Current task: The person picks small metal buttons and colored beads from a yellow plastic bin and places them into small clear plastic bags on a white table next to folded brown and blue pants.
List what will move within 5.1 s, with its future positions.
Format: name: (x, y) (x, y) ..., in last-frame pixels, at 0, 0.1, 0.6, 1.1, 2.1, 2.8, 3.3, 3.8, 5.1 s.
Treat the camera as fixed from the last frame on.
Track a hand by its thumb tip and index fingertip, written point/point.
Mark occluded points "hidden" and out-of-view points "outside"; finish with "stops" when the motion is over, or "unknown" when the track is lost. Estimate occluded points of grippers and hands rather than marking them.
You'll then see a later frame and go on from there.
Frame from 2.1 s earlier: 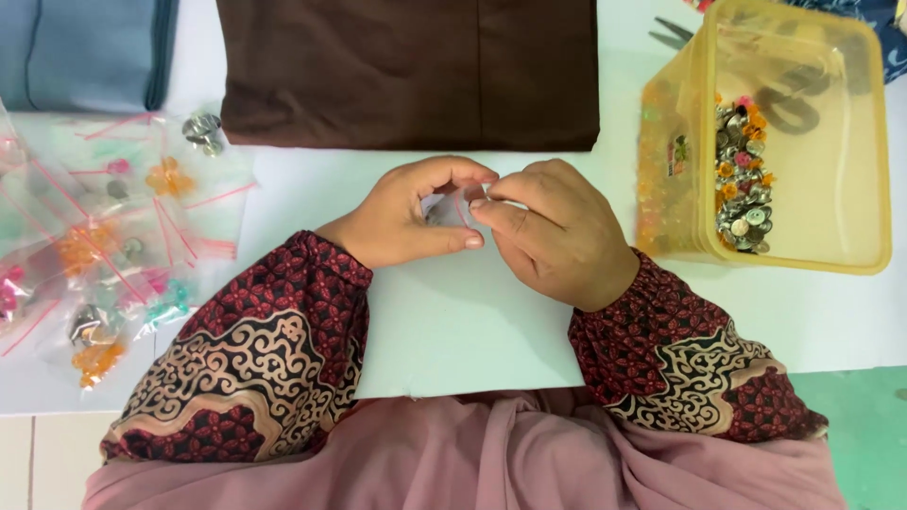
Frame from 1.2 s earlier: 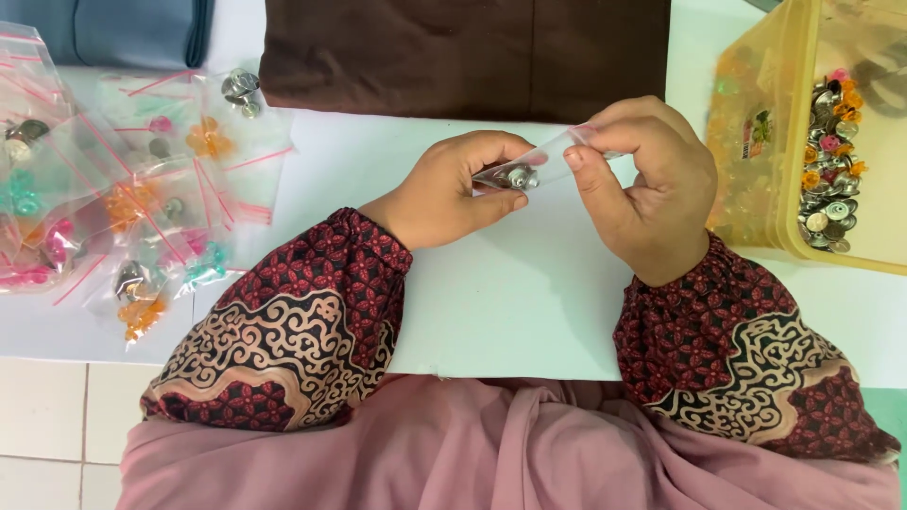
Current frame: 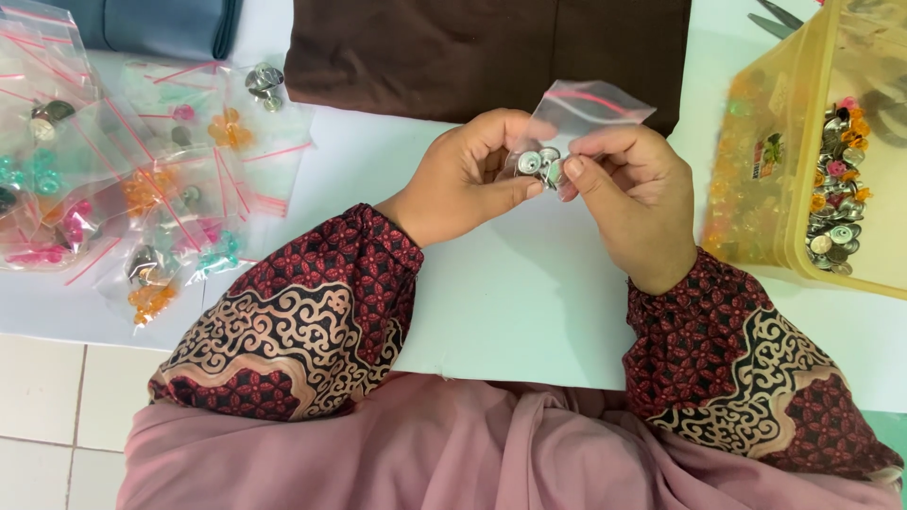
small clear zip bag of metal buttons: (570, 135) (570, 119) (572, 128) (545, 155) (473, 234) (153, 234) (162, 222) (167, 239) (167, 239)
left hand: (543, 183)/(548, 140) (540, 180)/(546, 142) (537, 172)/(545, 145) (544, 170)/(551, 135) (437, 261)/(436, 213) (186, 281)/(148, 248) (201, 270)/(157, 233) (420, 340)/(413, 285) (599, 280)/(590, 271)
right hand: (572, 163)/(576, 150) (571, 164)/(581, 139) (547, 185)/(571, 135) (592, 156)/(587, 148) (502, 225)/(500, 221) (133, 199)/(112, 153) (208, 265)/(194, 226) (415, 312)/(431, 293) (589, 250)/(597, 265)

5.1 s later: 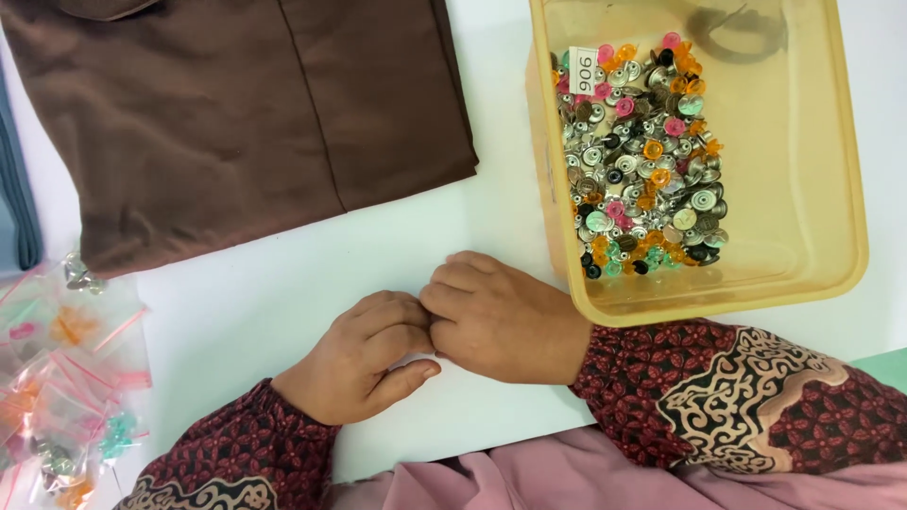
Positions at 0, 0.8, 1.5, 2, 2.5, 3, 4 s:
left hand: (432, 367)/(431, 351) (558, 367)/(568, 335) (606, 62)/outside (592, 70)/(640, 66) (589, 32)/(628, 37) (597, 32)/(642, 34) (578, 62)/(663, 4)
right hand: (430, 324)/(448, 334) (630, 354)/(654, 318) (733, 275)/(703, 231) (641, 186)/(639, 206) (662, 171)/(645, 188) (649, 147)/(625, 158) (645, 128)/(605, 128)

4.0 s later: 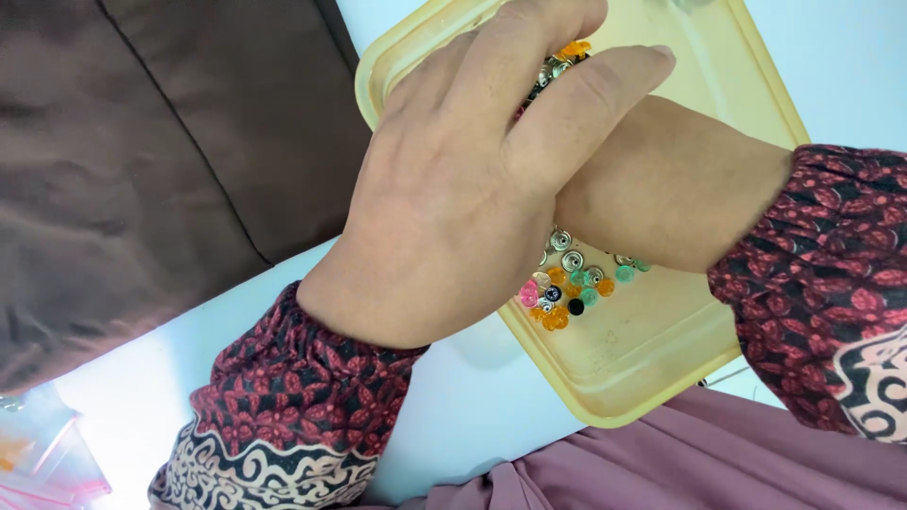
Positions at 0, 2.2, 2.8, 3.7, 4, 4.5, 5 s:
left hand: (534, 119)/(641, 57) (536, 123)/(550, 108) (538, 112)/(573, 107) (536, 94)/(592, 89) (537, 98)/(588, 91) (535, 107)/(588, 98) (542, 97)/(597, 87)
right hand: (612, 128)/(566, 123) (748, 191)/(741, 203) (523, 210)/(519, 234) (579, 165)/(591, 190) (584, 160)/(601, 179) (534, 184)/(529, 212) (600, 168)/(610, 192)

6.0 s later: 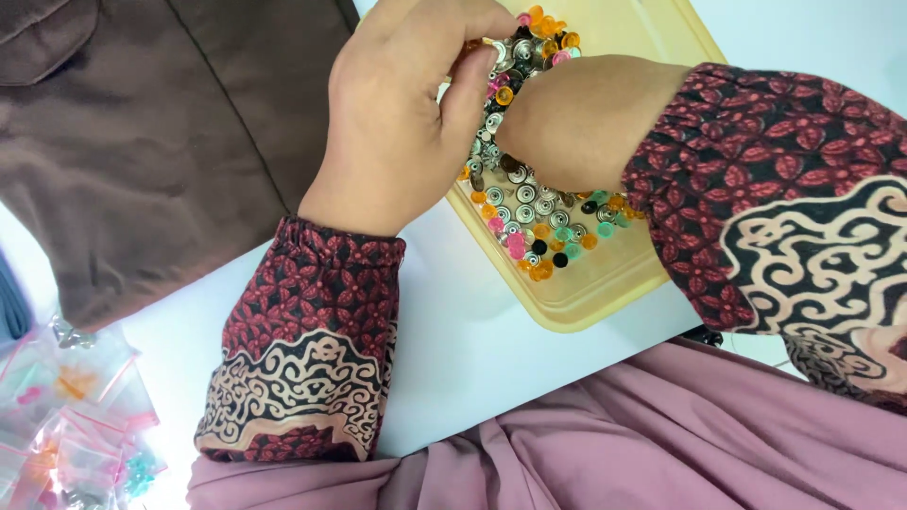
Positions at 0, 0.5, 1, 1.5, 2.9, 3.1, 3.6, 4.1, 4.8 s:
left hand: (471, 45)/(506, 28) (497, 36)/(535, 24) (482, 134)/(522, 129) (321, 323)/(326, 327) (372, 347)/(384, 329) (448, 264)/(486, 253) (501, 88)/(544, 88) (509, 81)/(514, 69) (488, 44)/(508, 7)
right hand: (559, 148)/(559, 161) (557, 143)/(554, 151) (555, 113)/(529, 129) (353, 401)/(373, 421) (410, 488)/(407, 460) (584, 215)/(557, 211) (577, 142)/(591, 154) (536, 126)/(552, 117) (563, 93)/(563, 103)

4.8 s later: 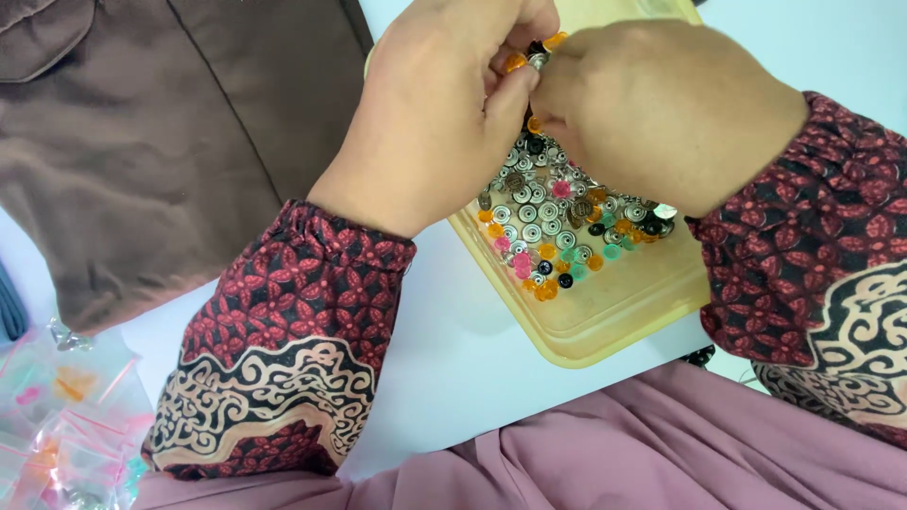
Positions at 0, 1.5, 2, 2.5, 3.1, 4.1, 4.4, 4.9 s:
pair of orange buttons: (514, 62) hidden hidden hidden (290, 337) hidden hidden hidden
right hand: (577, 118)/(576, 128) (571, 206)/(562, 211) outside (336, 322)/(317, 319) (334, 334)/(309, 322) (582, 191)/(599, 208) (576, 209)/(595, 220) (580, 204)/(602, 206)

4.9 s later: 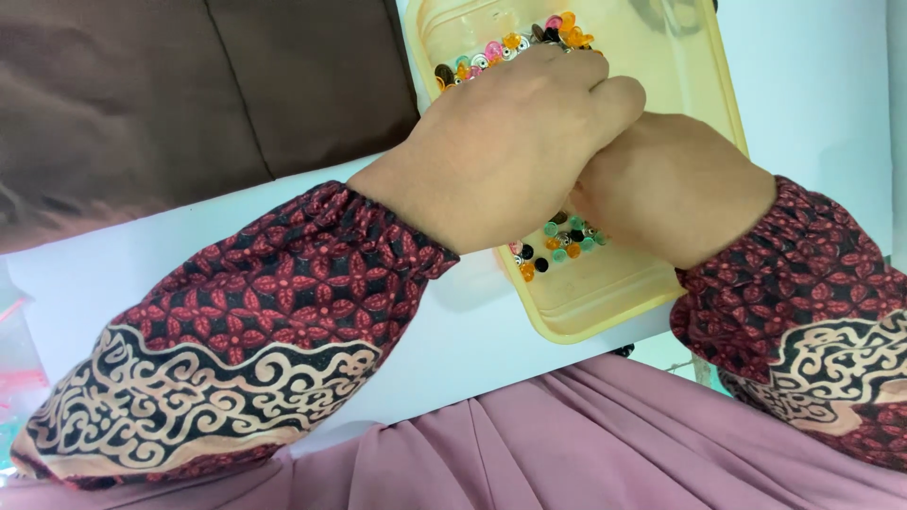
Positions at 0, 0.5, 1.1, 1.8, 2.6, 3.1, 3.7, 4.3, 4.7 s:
orange button: hidden hidden hidden hidden (295, 247) (310, 258) stops
orange button: hidden hidden hidden (471, 184) hidden hidden (235, 324) stops
empty clear zip bag with red strip: hidden hidden hidden hidden hidden hidden outside (8, 427) (115, 429)
left hand: (543, 150)/(583, 136) (537, 122)/(596, 99) (540, 152)/(577, 119) (494, 177)/(485, 178) (285, 261)/(268, 250) (278, 261)/(292, 257) (237, 442)/(232, 453) (40, 464)/(58, 467) (59, 449)/(66, 456)
right hand: (580, 184)/(598, 189) (621, 97)/(653, 132) (554, 191)/(586, 184) (417, 487)/(421, 456) (276, 248)/(267, 246) (295, 252)/(282, 252) (272, 307)/(254, 305) (88, 458)/(58, 449) (138, 447)/(108, 432)

